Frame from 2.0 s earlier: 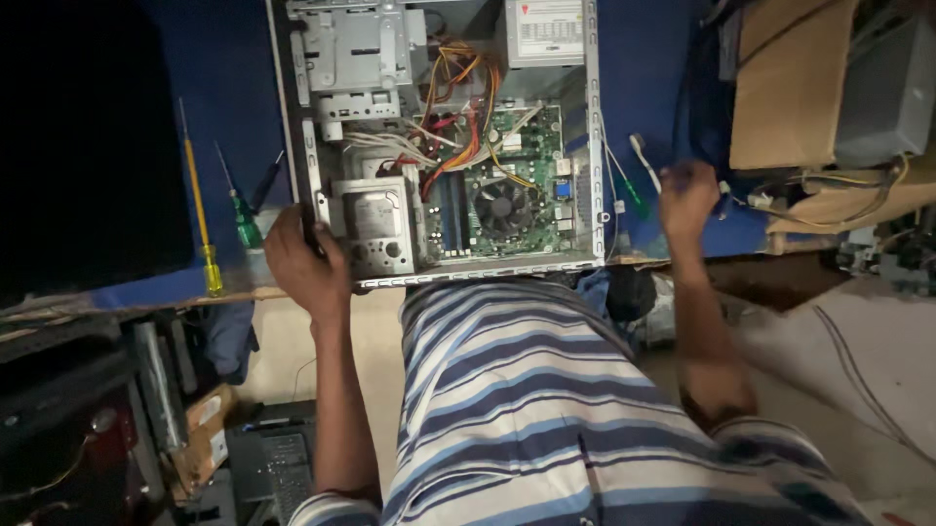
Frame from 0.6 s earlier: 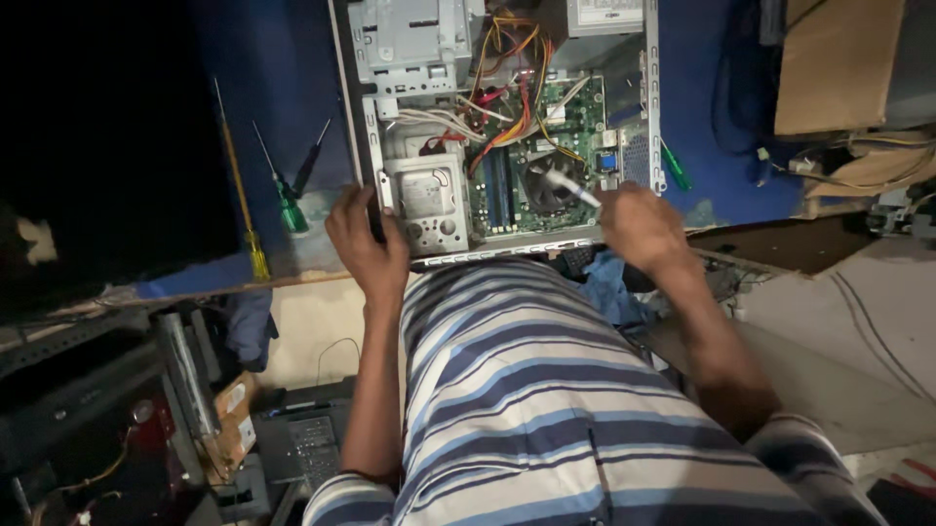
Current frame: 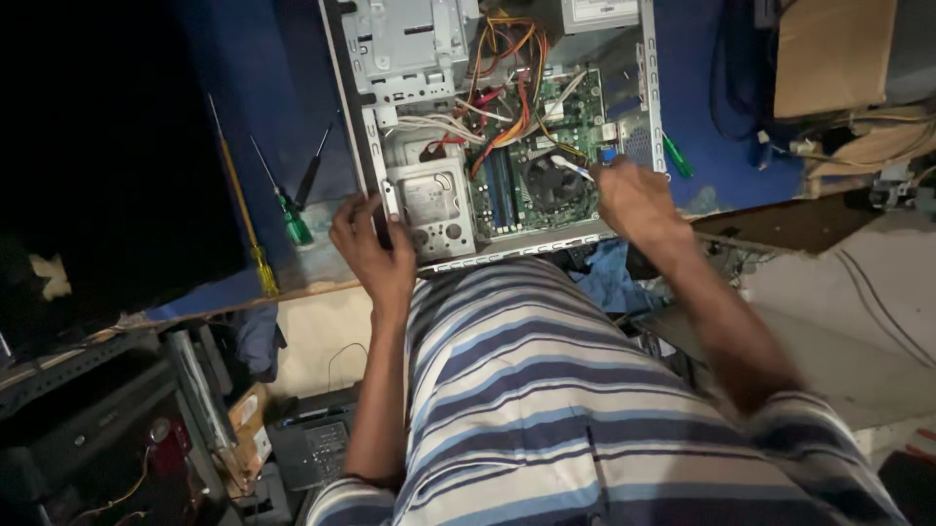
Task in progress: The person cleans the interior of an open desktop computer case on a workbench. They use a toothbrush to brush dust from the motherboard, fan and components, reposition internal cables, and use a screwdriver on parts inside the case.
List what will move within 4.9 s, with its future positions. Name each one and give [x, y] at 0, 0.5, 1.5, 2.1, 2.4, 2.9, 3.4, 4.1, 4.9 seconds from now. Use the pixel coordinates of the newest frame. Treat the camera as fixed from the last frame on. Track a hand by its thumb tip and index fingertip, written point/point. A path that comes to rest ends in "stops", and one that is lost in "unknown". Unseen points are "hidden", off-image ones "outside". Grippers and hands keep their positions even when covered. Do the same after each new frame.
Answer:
white and blue toothbrush: [582, 172] [594, 189] [565, 205] [558, 155] [595, 166] [551, 164] [585, 167] [546, 167] [560, 154]
right hand: [619, 196]/[611, 194] [623, 207]/[623, 215] [591, 227]/[590, 231] [599, 164]/[602, 161] [636, 175]/[641, 173] [581, 185]/[577, 178] [608, 176]/[615, 168] [582, 161]/[581, 155] [594, 145]/[599, 147]

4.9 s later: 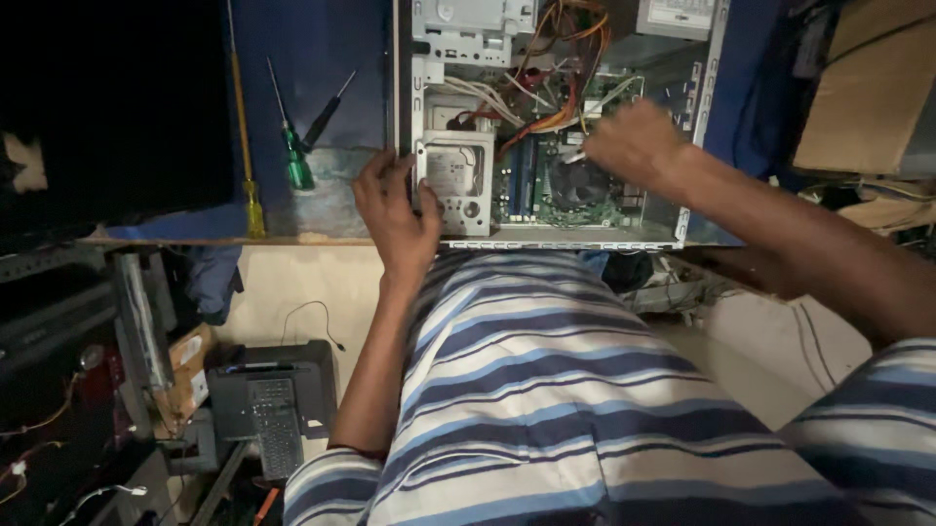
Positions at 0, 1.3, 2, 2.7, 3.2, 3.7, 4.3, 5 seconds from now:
white and blue toothbrush: [581, 155] [715, 176] stops
small metal part: hidden hidden hidden hidden [584, 180] [609, 164] [672, 170] [621, 122]
left hand: [422, 186]/[410, 158] [402, 197]/[390, 167] [649, 226]/[647, 211] [566, 216]/[553, 224] [567, 179]/[577, 180] [608, 209]/[604, 195] [683, 174]/[688, 155] [615, 122]/[613, 115]
right hand: [612, 153]/[616, 156] [705, 200]/[703, 192] [723, 252]/[721, 238] [783, 185]/[778, 187] [603, 184]/[599, 151] [626, 150]/[607, 148] [644, 170]/[632, 155] [619, 131]/[627, 112]

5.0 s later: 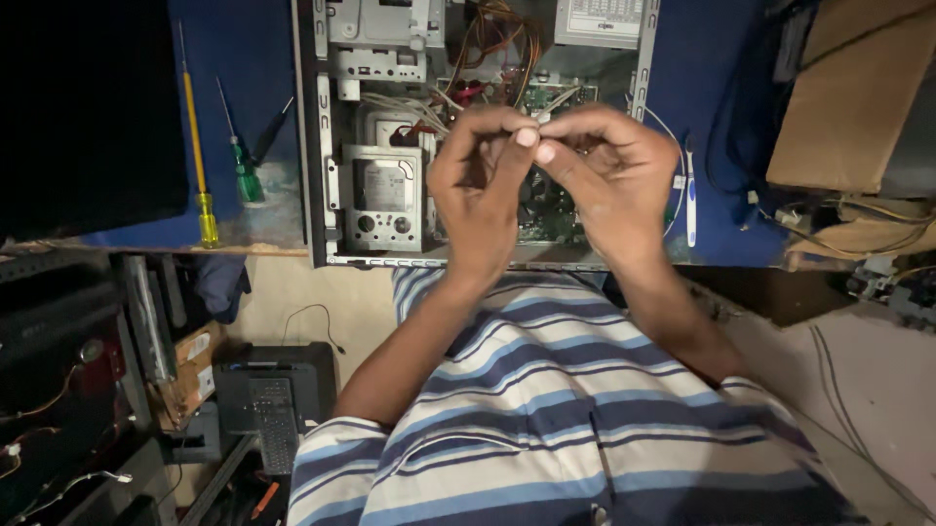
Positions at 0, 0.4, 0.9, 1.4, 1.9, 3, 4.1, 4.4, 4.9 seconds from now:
bundle of colored power cables: [509, 76] [509, 76] [501, 56] [494, 56] [507, 56] [519, 64] [520, 59] [518, 58] [514, 53]
small metal part: [538, 137] [551, 173] hidden hidden hidden hidden hidden hidden hidden
left hand: [529, 137]/[525, 130] [528, 170]/[518, 146] [472, 129]/[478, 75] [478, 138]/[479, 91] [515, 137]/[523, 117] [525, 164]/[535, 153] [520, 184]/[535, 139] [518, 182]/[534, 140] [525, 167]/[541, 131]
right hand: [541, 146]/[548, 126] [559, 178]/[556, 174] [551, 144]/[549, 138] [558, 147]/[559, 141] [559, 149]/[555, 142] [549, 101]/[546, 97] [542, 111]/[544, 99] [539, 116]/[546, 98] [541, 105]/[547, 101]

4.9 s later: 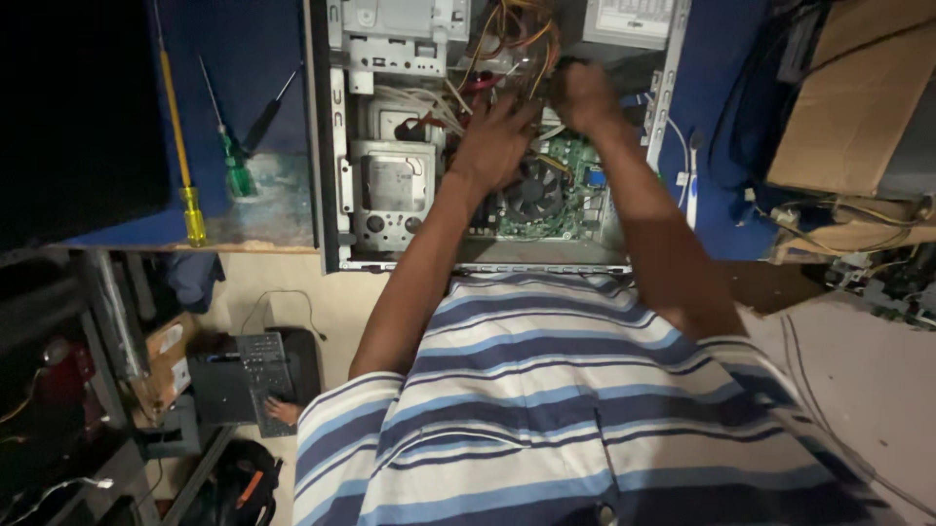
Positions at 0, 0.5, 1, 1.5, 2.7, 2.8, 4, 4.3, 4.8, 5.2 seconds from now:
small metal part: hidden hidden hidden hidden [573, 111] [575, 108] [548, 110] hidden hidden hidden
left hand: [524, 157]/[541, 120] [520, 166]/[534, 125] [521, 165]/[534, 127] [519, 166]/[534, 126] [508, 170]/[530, 133] [509, 169]/[531, 133] [548, 106]/[548, 98] [532, 118]/[550, 87] [523, 141]/[552, 87] [521, 134]/[552, 90]
right hand: [540, 92]/[546, 88] [552, 85]/[544, 83] [548, 93]/[543, 87] [548, 90]/[543, 84] [576, 113]/[578, 107] [578, 111]/[579, 106] [548, 104]/[548, 99] [551, 72]/[549, 71] [548, 81]/[543, 79] [551, 82]/[543, 81]

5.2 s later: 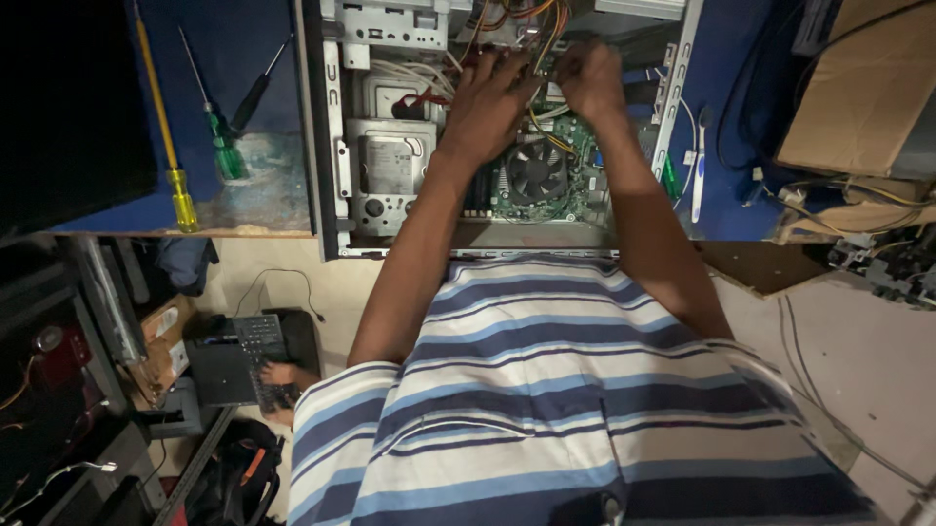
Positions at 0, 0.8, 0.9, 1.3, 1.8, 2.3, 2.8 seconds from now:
left hand: [523, 110]/[556, 63] [524, 104]/[555, 64] [525, 103]/[556, 62] [522, 108]/[553, 66] [539, 83]/[555, 56] [525, 89]/[560, 47] [538, 85]/[565, 70]

